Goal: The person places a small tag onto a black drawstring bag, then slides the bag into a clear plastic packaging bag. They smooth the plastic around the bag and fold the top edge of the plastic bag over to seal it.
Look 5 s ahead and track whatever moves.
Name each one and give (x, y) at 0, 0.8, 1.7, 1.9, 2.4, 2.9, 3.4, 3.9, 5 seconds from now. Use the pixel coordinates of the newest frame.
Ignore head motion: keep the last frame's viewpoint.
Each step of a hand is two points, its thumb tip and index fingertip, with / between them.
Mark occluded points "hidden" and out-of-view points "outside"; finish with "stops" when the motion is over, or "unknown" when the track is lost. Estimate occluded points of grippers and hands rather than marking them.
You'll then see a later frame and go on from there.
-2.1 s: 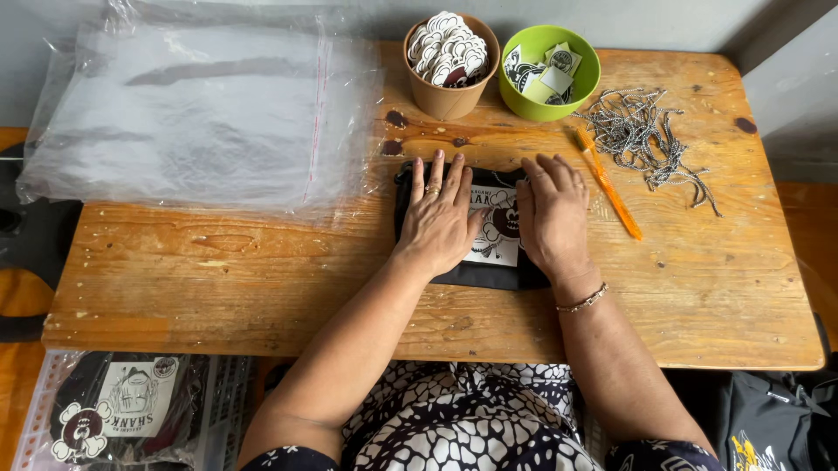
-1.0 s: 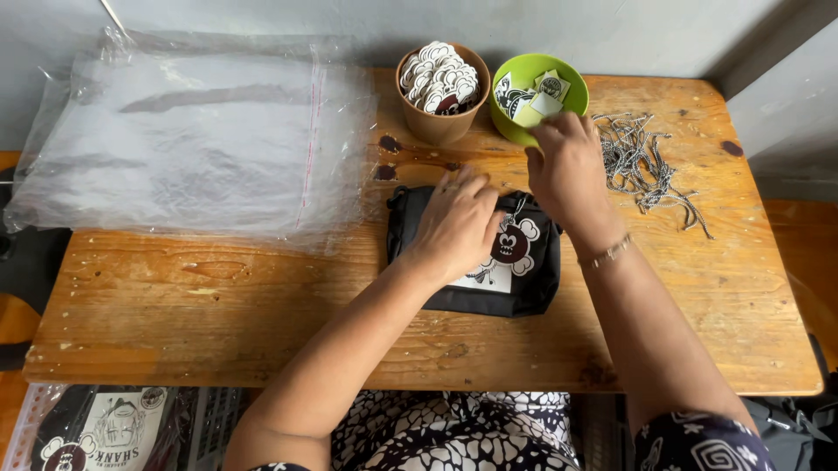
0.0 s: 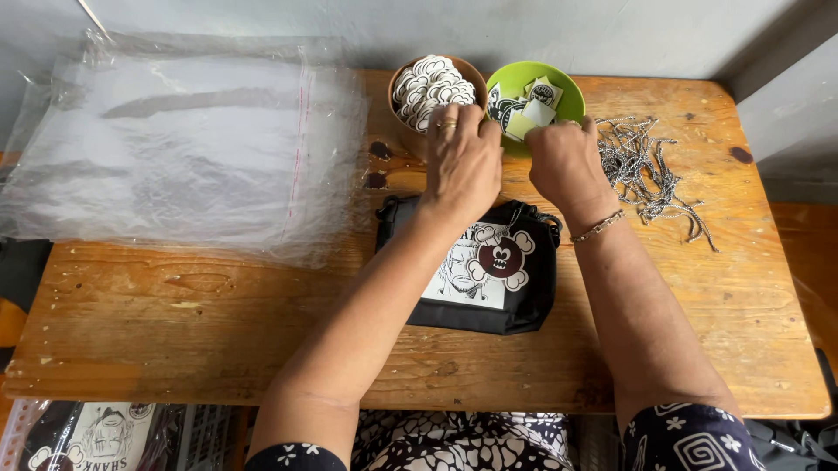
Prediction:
small white tag with round black logo: hidden (531, 158) (515, 150) (515, 182) (459, 233) (448, 254) (418, 288) (399, 300) (405, 318)
left hand: (492, 148)/(489, 142) (515, 169)/(512, 159) (492, 142)/(504, 153) (504, 179)/(512, 188) (465, 221)/(467, 220) (462, 231)/(466, 226) (437, 266)/(439, 245) (407, 283)/(418, 277) (416, 313)/(419, 280)
right hand: (541, 158)/(532, 154) (533, 141)/(542, 147) (561, 124)/(544, 136) (523, 172)/(525, 188) (487, 217)/(488, 223) (470, 234)/(471, 226) (455, 276)/(454, 267) (439, 280)/(432, 270) (439, 292)/(443, 292)

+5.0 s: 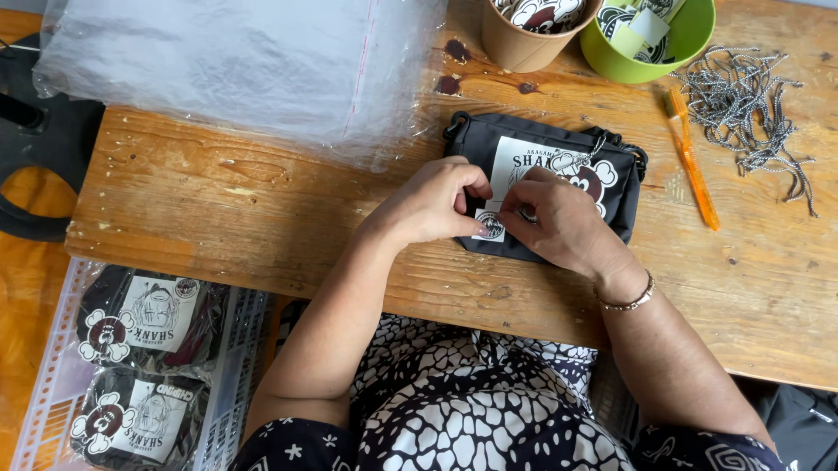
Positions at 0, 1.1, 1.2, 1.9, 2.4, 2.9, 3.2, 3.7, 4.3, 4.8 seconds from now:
black pouch with white label and skull tag: (542, 187) (542, 187) (542, 187) (542, 187) (542, 187) (549, 191) (550, 206) (556, 213) (562, 219) (560, 220)
small white tag with round black logo: (490, 226) (493, 213) (493, 213) (492, 216) (495, 215) (531, 166) stops
left hand: (479, 232)/(486, 199) (480, 219)/(485, 197) (480, 220)/(486, 196) (480, 215)/(484, 199) (486, 208)/(490, 194) (489, 186)/(477, 173) (480, 158)/(483, 157) (490, 156)/(466, 159) (558, 241)/(496, 141) (433, 101)/(420, 74)
right hand: (504, 215)/(507, 216) (499, 222)/(503, 205) (497, 220)/(505, 199) (508, 219)/(503, 208) (513, 213)/(508, 203) (572, 154)/(576, 130) (582, 178)/(593, 152) (563, 179)/(565, 130) (597, 175)/(623, 119) (594, 169)/(617, 117)

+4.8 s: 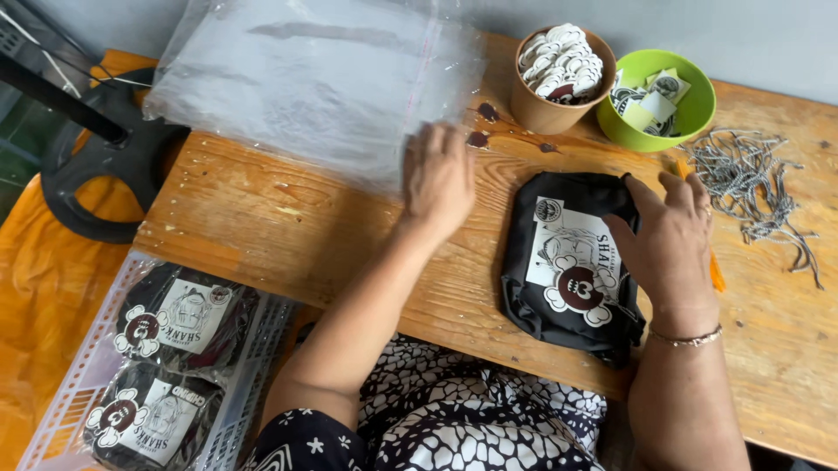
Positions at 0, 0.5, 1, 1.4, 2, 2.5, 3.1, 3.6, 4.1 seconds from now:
black pouch with white label and skull tag: (574, 264) (574, 264) (574, 264) (574, 264) (574, 264) (574, 264) (578, 260) (607, 258) (662, 263)
small white tag with round black logo: (549, 211) (549, 211) (549, 211) (549, 211) (549, 211) (549, 211) (549, 211) (575, 215) (631, 207)
clear plastic packaging bag: hidden (320, 91) (342, 97) (389, 108) (386, 127) (431, 158) (454, 172) (452, 169) (451, 183)
left hand: (469, 150)/(459, 127) (406, 126)/(401, 129) (442, 118)/(439, 124) (494, 169)/(488, 171) (466, 144)/(451, 142) (464, 154)/(465, 154) (494, 182)/(495, 165) (488, 177)/(482, 156) (517, 198)/(522, 168)
right hand: (609, 222)/(632, 178) (591, 225)/(610, 182) (525, 195)/(522, 172) (495, 113)/(488, 118) (459, 165)/(450, 163) (542, 186)/(555, 181) (606, 245)/(629, 230) (655, 228)/(658, 212) (708, 233)/(712, 212)

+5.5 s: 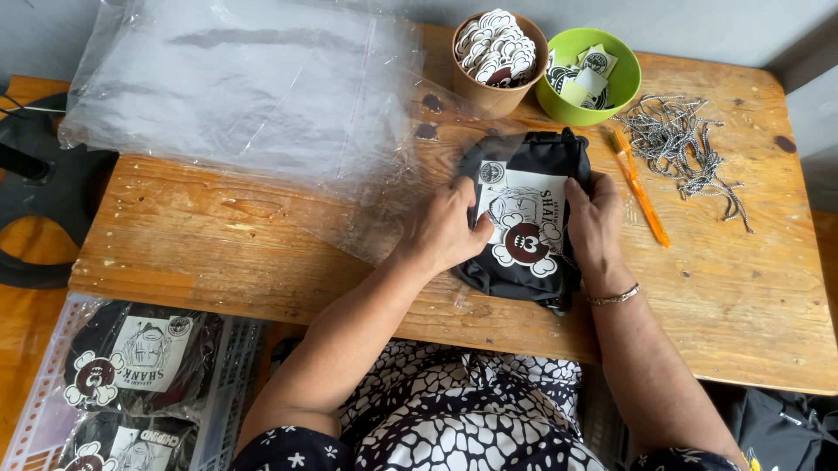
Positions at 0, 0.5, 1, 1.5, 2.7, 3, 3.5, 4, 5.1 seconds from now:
black pouch with white label and skull tag: (522, 218) (520, 226) (514, 228) (511, 228) (499, 220) (484, 217) (466, 212) (451, 212) (446, 213)
small white tag with round black logo: (492, 173) (494, 179) (489, 178) (487, 178) (470, 171) (457, 164) (446, 161) (434, 158) (428, 160)
clear plastic packaging bag: (399, 183) (402, 185) (397, 185) (388, 185) (379, 185) (377, 184) (377, 185) (372, 186) (362, 192)
left hand: (486, 218)/(472, 206) (480, 230)/(465, 228) (477, 225)/(464, 227) (474, 210)/(465, 212) (487, 189)/(454, 156) (493, 190)/(457, 158) (502, 197)/(464, 158) (513, 206)/(474, 163) (499, 185)/(486, 142)
right hand: (567, 181)/(569, 177) (560, 203)/(584, 170) (559, 191)/(595, 156) (493, 214)/(485, 192) (549, 210)/(555, 203) (531, 212)/(545, 193) (517, 208)/(539, 188) (504, 219)/(509, 196) (507, 208)/(513, 190)

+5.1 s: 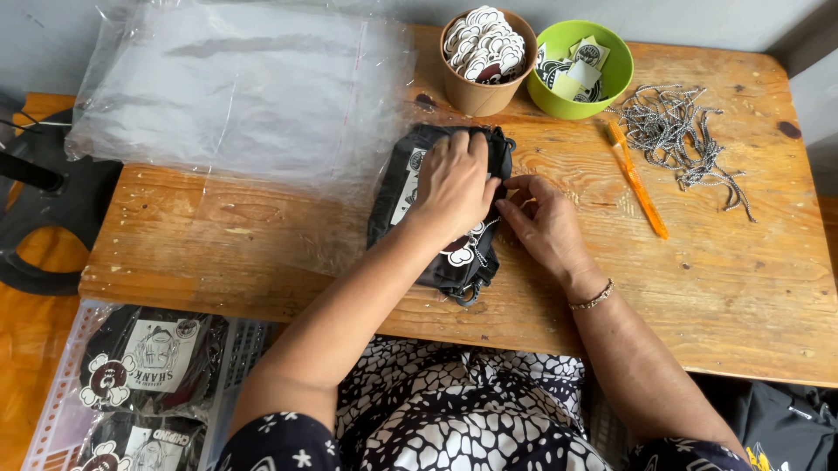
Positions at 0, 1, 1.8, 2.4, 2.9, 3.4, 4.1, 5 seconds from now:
black pouch with white label and skull tag: (440, 212) (444, 212) (441, 216) (441, 212) (440, 216) (441, 215) (442, 214) (465, 221)
clear plastic packaging bag: (356, 194) (355, 187) (357, 185) (356, 183) (358, 180) (364, 176) (370, 178) (397, 170)
left hand: (492, 182)/(478, 140) (467, 140)/(469, 128) (489, 150)/(487, 137) (470, 173)/(461, 170) (473, 152)/(470, 150) (485, 158)/(483, 155) (465, 188)/(460, 143) (510, 196)/(499, 153)
right hand: (501, 205)/(507, 187) (495, 170)/(507, 143) (508, 168)/(520, 149) (504, 174)/(513, 140) (498, 177)/(496, 151) (496, 175)/(499, 139) (498, 170)/(507, 146) (517, 151)/(518, 135)

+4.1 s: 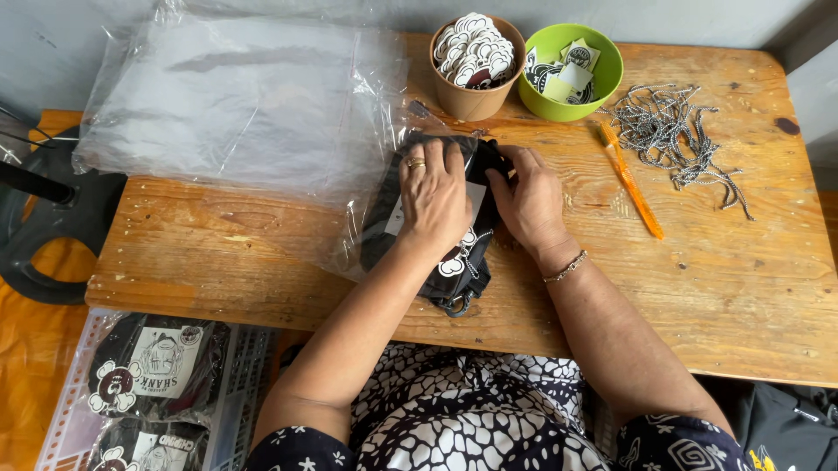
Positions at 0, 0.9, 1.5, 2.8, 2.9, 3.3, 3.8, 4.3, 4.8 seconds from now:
black pouch with white label and skull tag: (436, 217) (460, 224) (475, 220) (484, 204) (495, 207) (498, 209) (493, 212) (490, 214) (484, 218)
small white tag with round black logo: hidden hidden (455, 170) (459, 155) (471, 158) hidden hidden hidden hidden
clear plastic packaging bag: (364, 183) (391, 175) (391, 176) (416, 184) (417, 188) (388, 205) stops
left hand: (458, 191)/(451, 146) (502, 198)/(491, 155) (453, 183)/(425, 148) (495, 210)/(453, 161) (509, 216)/(469, 167) (522, 167)/(492, 135) (513, 145)/(507, 141) (508, 127)/(508, 126) (516, 120)/(520, 116)
right hand: (491, 172)/(499, 149) (510, 153)/(511, 137) (521, 191)/(537, 142) (547, 165)/(554, 142) (560, 164)/(567, 140) (563, 168)/(563, 142) (541, 166)/(549, 143) (544, 171)/(546, 148) (524, 168)/(533, 156)

